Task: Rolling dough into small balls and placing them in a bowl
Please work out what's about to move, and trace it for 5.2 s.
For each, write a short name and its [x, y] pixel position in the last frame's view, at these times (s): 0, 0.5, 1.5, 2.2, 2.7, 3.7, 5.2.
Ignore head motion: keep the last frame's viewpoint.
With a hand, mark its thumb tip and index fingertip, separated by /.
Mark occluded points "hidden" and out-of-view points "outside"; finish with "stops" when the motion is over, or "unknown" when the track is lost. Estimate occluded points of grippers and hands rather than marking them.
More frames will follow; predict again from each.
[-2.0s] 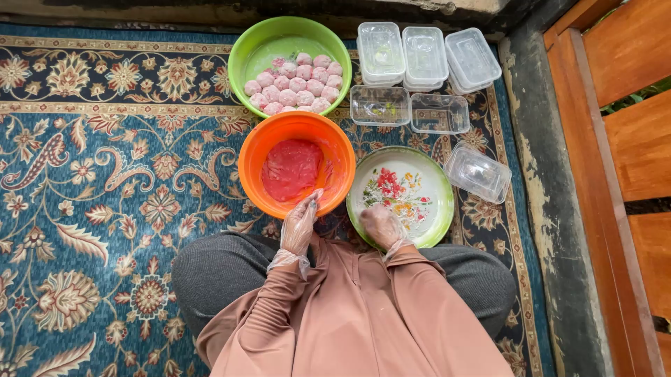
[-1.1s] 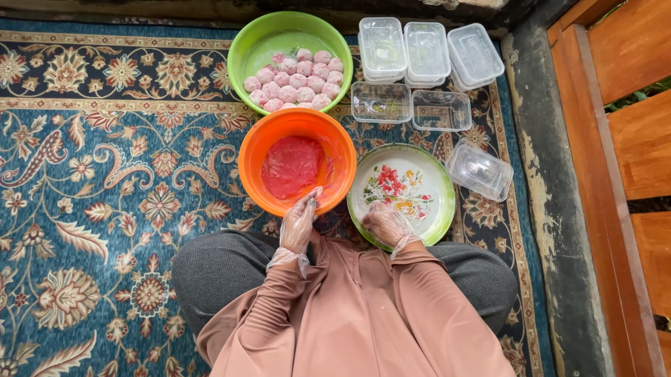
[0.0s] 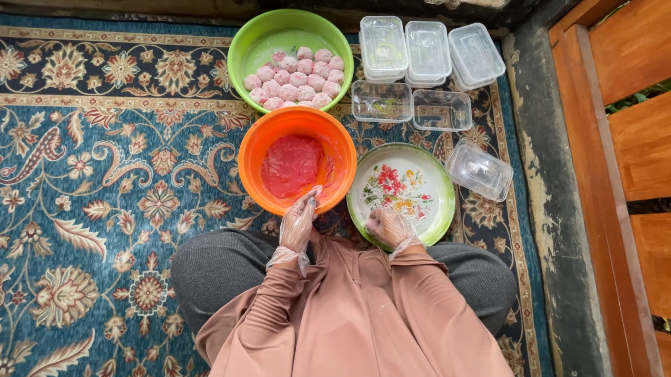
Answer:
flour-coated pink dough ball: [377, 215] [377, 220] [382, 206] [385, 181] [323, 70] [270, 59] [280, 55]
orange plastic bowl: [297, 161] [297, 161] [297, 161] [299, 164] [300, 183] [300, 183] [294, 170]
left hand: [312, 198]/[314, 188] [312, 197]/[313, 187] [313, 198]/[314, 187] [246, 143]/[239, 126] [220, 137]/[216, 131] [224, 134]/[221, 129] [258, 179]/[238, 170]
right hand: [366, 224]/[370, 220] [375, 229]/[370, 211] [377, 212]/[374, 202] [392, 171]/[384, 164] [320, 57]/[317, 60] [269, 61]/[263, 61] [315, 175]/[309, 147]

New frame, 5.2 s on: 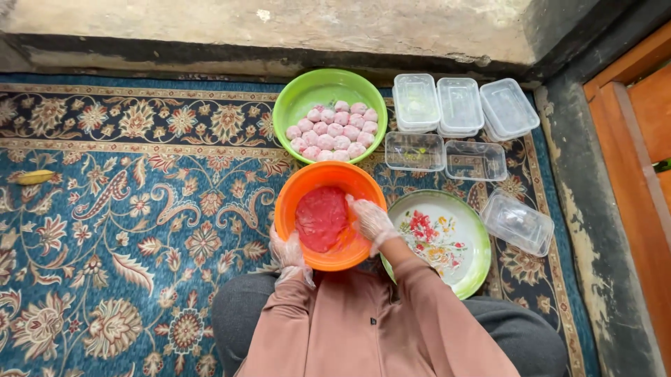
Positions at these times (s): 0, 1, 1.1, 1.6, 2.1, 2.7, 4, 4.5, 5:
right hand: [352, 223]/[348, 196] [345, 243]/[343, 244] [353, 243]/[350, 242] [342, 239]/[341, 221] [340, 229]/[345, 221] [349, 225]/[346, 222] [360, 224]/[357, 223] [359, 202]/[358, 200] [358, 218]/[361, 217]

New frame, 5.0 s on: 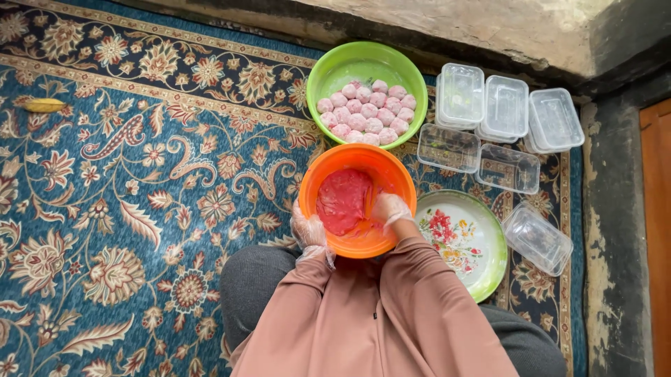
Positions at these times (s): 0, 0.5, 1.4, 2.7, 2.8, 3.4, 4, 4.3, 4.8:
small piece of red-pink dough: [377, 213] [396, 202] [426, 255] [442, 270] [440, 271] [429, 269] [427, 283] [426, 280] [435, 271]
left hand: [318, 209]/[305, 190] [322, 204]/[289, 190] [427, 251]/[424, 238] [429, 269]/[430, 267] [436, 269]/[443, 267] [434, 271]/[430, 260] [421, 274]/[423, 274] [408, 269]/[409, 269] [433, 272]/[433, 268]
right hand: [373, 209]/[376, 208] [395, 202]/[389, 195] [432, 280]/[437, 246] [463, 277]/[460, 262] [452, 285]/[445, 257] [431, 290]/[438, 253] [439, 295]/[442, 280] [455, 296]/[457, 279] [447, 303]/[446, 260]

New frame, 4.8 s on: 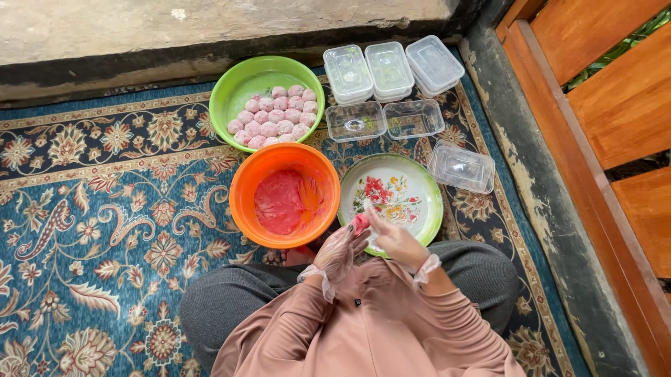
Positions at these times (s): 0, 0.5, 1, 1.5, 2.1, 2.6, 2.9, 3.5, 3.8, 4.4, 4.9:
left hand: [357, 223]/[361, 221] [361, 222]/[363, 222] [355, 233]/[356, 236] [355, 230]/[359, 231] [361, 225]/[363, 224] [355, 229]/[356, 232] [344, 231]/[344, 232] [362, 217]/[365, 216] [364, 225]/[363, 223] [347, 235]/[350, 234] [344, 226]/[348, 223]
right hand: [376, 244]/[367, 209] [356, 238]/[355, 204] [373, 238]/[370, 223] [384, 227]/[381, 214] [357, 239]/[352, 208] [361, 236]/[364, 227] [381, 234]/[379, 220] [369, 249]/[353, 208] [356, 241]/[354, 205] [376, 237]/[375, 224] [382, 220]/[378, 209]

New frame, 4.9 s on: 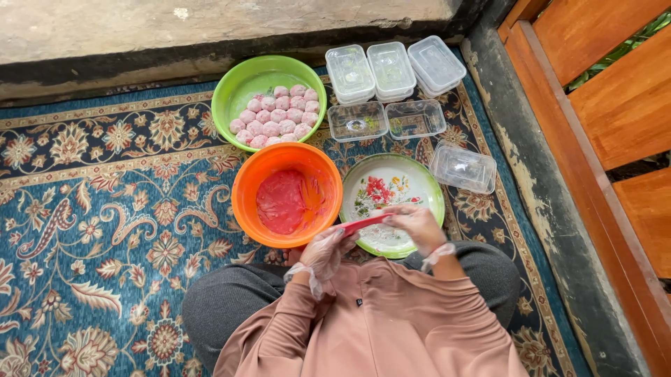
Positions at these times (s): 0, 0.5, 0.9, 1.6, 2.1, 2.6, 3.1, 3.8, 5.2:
left hand: [346, 226]/[349, 223] [357, 220]/[357, 214] [355, 224]/[358, 226] [337, 228]/[337, 227] [361, 223]/[358, 216] [356, 228]/[355, 227] [338, 228]/[337, 228] [360, 226]/[359, 226] [360, 224]/[357, 223]
right hand: [383, 221]/[380, 210] [360, 228]/[359, 195] [365, 229]/[357, 219] [388, 222]/[386, 210] [365, 231]/[361, 204] [371, 229]/[362, 219] [391, 223]/[388, 212] [350, 243]/[342, 211] [369, 232]/[360, 205]

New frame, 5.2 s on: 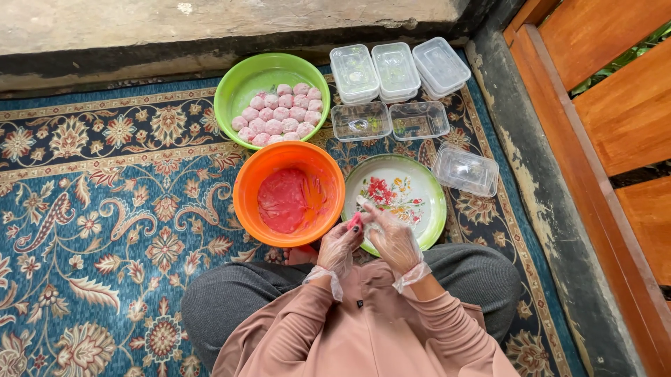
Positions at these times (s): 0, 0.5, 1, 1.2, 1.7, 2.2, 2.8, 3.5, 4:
left hand: [362, 223]/[359, 222] [355, 228]/[355, 227] [337, 232]/[337, 230] [351, 227]/[352, 223] [362, 226]/[361, 222] [351, 231]/[351, 230] [351, 225]/[352, 223] [354, 232]/[356, 232] [339, 228]/[340, 229]
right hand: [371, 232]/[363, 204] [366, 234]/[360, 224] [394, 226]/[391, 217] [384, 223]/[380, 209] [358, 237]/[357, 204] [375, 230]/[369, 223] [379, 227]/[373, 212] [358, 235]/[352, 222] [382, 225]/[378, 217]

